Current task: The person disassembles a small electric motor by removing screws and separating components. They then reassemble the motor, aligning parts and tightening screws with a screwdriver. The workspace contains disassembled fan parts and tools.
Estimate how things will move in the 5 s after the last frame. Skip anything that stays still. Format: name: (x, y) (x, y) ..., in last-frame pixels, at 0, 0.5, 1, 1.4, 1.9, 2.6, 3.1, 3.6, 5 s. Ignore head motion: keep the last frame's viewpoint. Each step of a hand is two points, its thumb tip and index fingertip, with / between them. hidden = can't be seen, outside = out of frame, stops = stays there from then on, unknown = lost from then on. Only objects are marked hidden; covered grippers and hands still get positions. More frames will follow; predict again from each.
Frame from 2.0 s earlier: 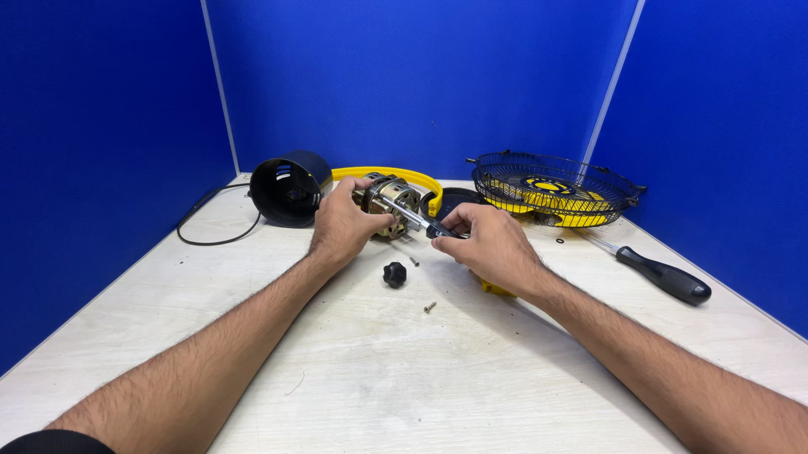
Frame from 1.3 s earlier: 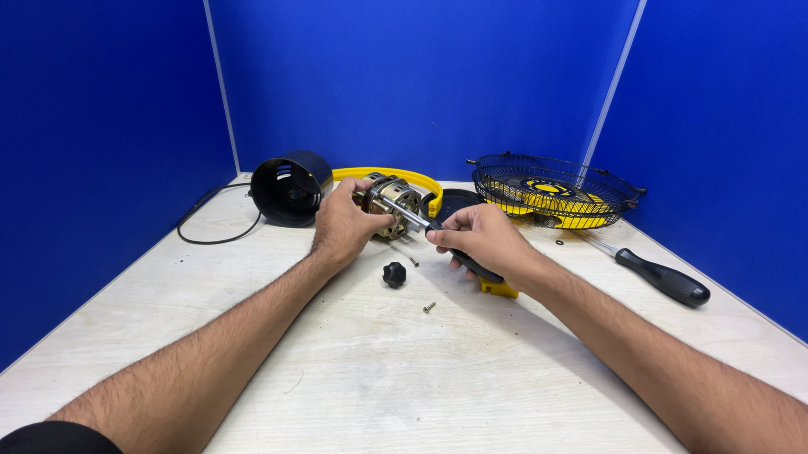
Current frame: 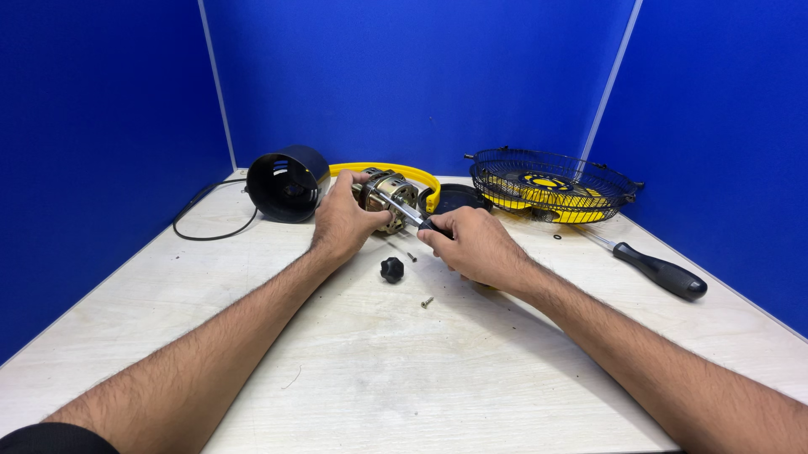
screwdriver with ribbed black handle: (433, 227) (439, 238) (431, 235) (435, 238) (435, 236) (434, 242) (485, 213) (497, 235) (545, 246)
left hand: (387, 216)/(363, 182) (387, 217)/(363, 183) (388, 215)/(362, 182) (387, 217)/(364, 181) (389, 217)/(364, 182) (390, 218)/(363, 181) (389, 213)/(356, 177) (371, 221)/(365, 181) (397, 209)/(378, 178)
right hand: (425, 238)/(436, 253) (423, 219)/(428, 235) (417, 240)/(426, 256) (417, 233)/(429, 256) (422, 212)/(408, 236) (418, 229)/(423, 251) (480, 222)/(489, 204) (494, 245)/(487, 229) (505, 230)/(509, 229)

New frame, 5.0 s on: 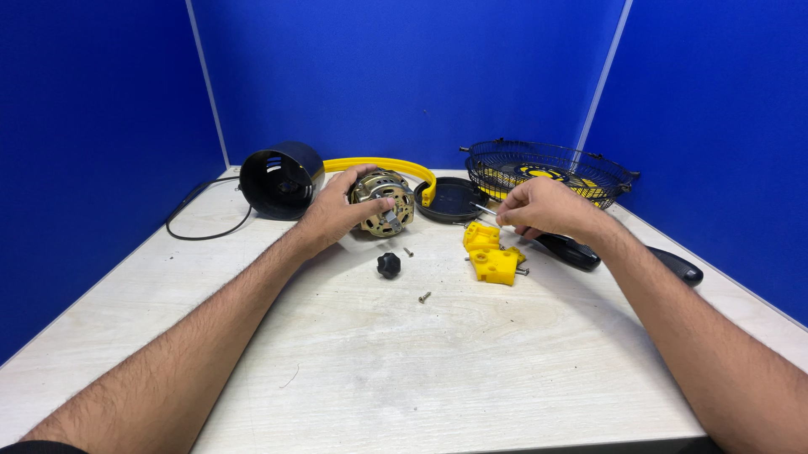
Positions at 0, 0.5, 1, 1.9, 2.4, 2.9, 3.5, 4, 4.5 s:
metal electric motor: (383, 202) (382, 201) (381, 200) (366, 202) (366, 194) (366, 189) (361, 192) stops
screwdriver with ribbed black handle: (540, 236) (510, 222) stops
long silver bolt: hidden hidden (450, 223) (433, 236) stops
left hand: (391, 201)/(371, 171) (390, 201)/(370, 170) (390, 201)/(369, 170) (371, 200)/(350, 170) (371, 198)/(347, 169) (372, 194)/(350, 166) (365, 193)/(346, 166) stops
right hand: (500, 221)/(504, 220) (468, 226)/(468, 222) (454, 225)/(457, 229) (399, 201)/(397, 177) (404, 189)/(403, 177) (388, 177)/(380, 166) (387, 176)/(382, 176) (408, 173)/(399, 165) (388, 168)/(379, 161)

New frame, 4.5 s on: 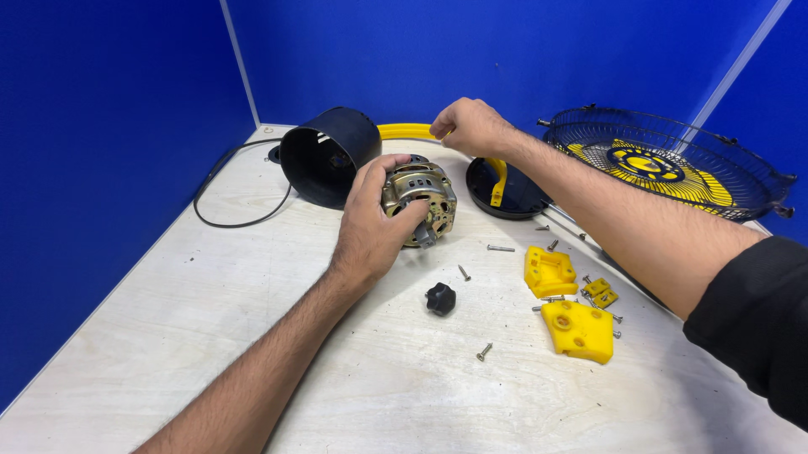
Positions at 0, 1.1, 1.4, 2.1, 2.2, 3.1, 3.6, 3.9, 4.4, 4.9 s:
left hand: (423, 204)/(403, 159) (422, 209)/(405, 159) (423, 203)/(404, 158) (423, 201)/(401, 160) (423, 202)/(401, 159) (423, 203)/(402, 159) (423, 204)/(404, 159) (426, 204)/(406, 158) (527, 219)/(512, 176) outside
right hand: (448, 142)/(436, 131) (448, 190)/(437, 180) (447, 182)/(445, 183) (447, 183)/(442, 180) (453, 177)/(444, 171) (494, 209)/(486, 204) (492, 210)/(485, 206) (491, 216)/(485, 209) (487, 226)/(472, 206) (490, 225)/(480, 217)

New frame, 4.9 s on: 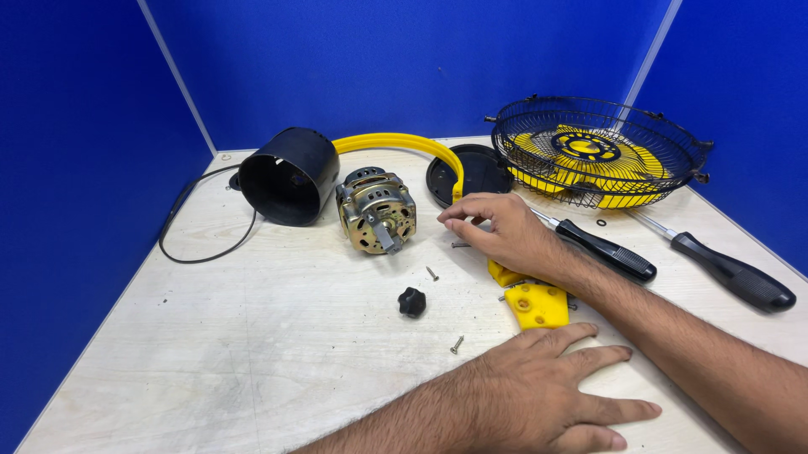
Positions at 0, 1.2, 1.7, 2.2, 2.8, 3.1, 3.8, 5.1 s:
long silver bolt: (462, 245) (462, 245) hidden hidden (451, 209) (441, 198) (408, 196) hidden
left hand: (616, 450)/(657, 419) (529, 354)/(531, 348) (463, 276)/(466, 272) (452, 271)/(461, 260) (450, 258)/(464, 244) (411, 209)/(394, 159) (406, 219)/(384, 174) (404, 197)/(384, 180)
right hand: (453, 225)/(444, 218) (462, 215)/(455, 210) (463, 249)/(459, 238) (457, 220)/(458, 220) (462, 201)/(457, 201) (456, 194)/(450, 196) (413, 197)/(413, 192) (453, 276)/(454, 265)

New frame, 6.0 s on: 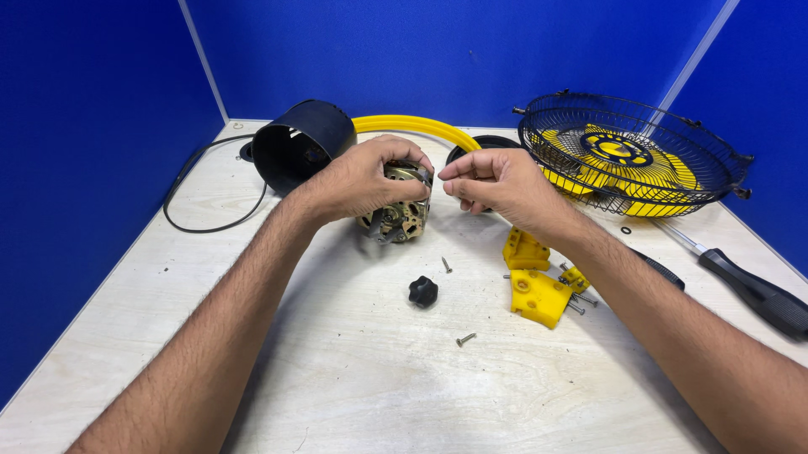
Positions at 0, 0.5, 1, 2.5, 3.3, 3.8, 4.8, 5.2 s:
long silver bolt: hidden hidden (527, 250) (452, 259) (436, 200) hidden hidden hidden
small metal nut: (442, 178) (436, 180) (485, 189) (463, 275) (463, 275) (463, 275) (463, 275) hidden
left hand: (423, 195)/(424, 175) (420, 183)/(429, 177) (422, 191)/(426, 176) (430, 214)/(419, 171) (433, 215)/(422, 170) (435, 208)/(418, 172) (419, 185)/(420, 167) (418, 187)/(416, 167)
right hand: (451, 186)/(444, 179) (445, 192)/(439, 184) (492, 187)/(487, 185) (458, 264)/(469, 268) (437, 187)/(441, 199) (439, 184)/(440, 192) (465, 267)/(465, 254) (463, 279)/(470, 273)

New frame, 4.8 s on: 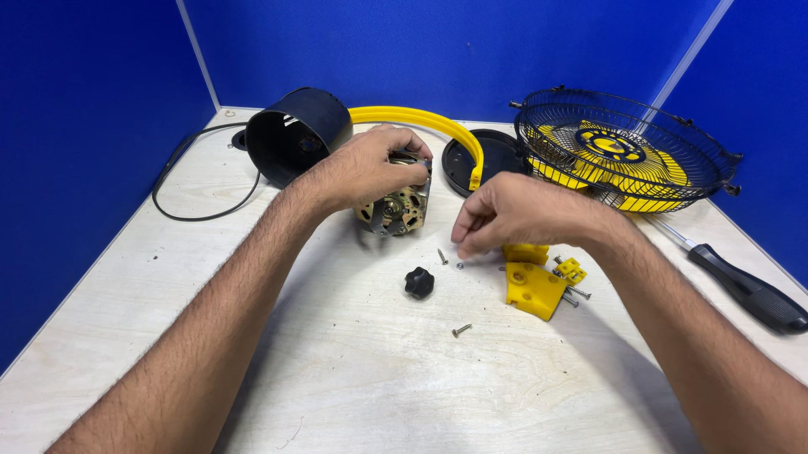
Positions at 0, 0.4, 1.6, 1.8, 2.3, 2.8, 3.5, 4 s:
small metal nut: (460, 265) hidden (427, 162) (427, 161) (430, 163) hidden hidden hidden
left hand: (419, 175)/(420, 158) (418, 177)/(416, 157) (424, 180)/(414, 148) (418, 182)/(412, 155) (418, 185)/(415, 160) (424, 186)/(411, 157) (417, 201)/(388, 158) (417, 190)/(385, 156)
right hand: (463, 256)/(463, 245) (461, 269)/(467, 263) (432, 166)/(429, 163) (432, 159)/(430, 165) (433, 161)/(437, 169) (434, 200)/(431, 167) (423, 173)/(417, 176) (499, 189)/(496, 181)

